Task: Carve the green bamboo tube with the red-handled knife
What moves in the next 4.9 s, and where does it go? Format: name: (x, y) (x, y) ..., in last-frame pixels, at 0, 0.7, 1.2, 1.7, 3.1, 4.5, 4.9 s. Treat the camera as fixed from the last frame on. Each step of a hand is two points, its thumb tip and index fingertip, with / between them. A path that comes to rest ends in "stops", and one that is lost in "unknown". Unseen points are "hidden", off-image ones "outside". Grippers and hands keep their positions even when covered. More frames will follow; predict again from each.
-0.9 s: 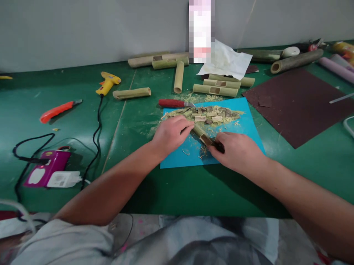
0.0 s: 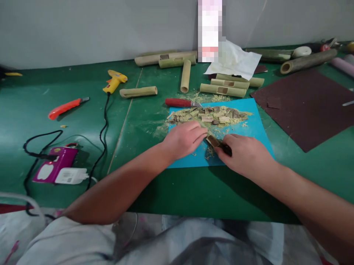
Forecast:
left hand: (207, 135)/(206, 134) (196, 129)/(198, 127) (197, 127)/(195, 130) (204, 131)/(205, 123) (208, 131)/(210, 127) (208, 131)/(208, 129) (207, 131)/(207, 130)

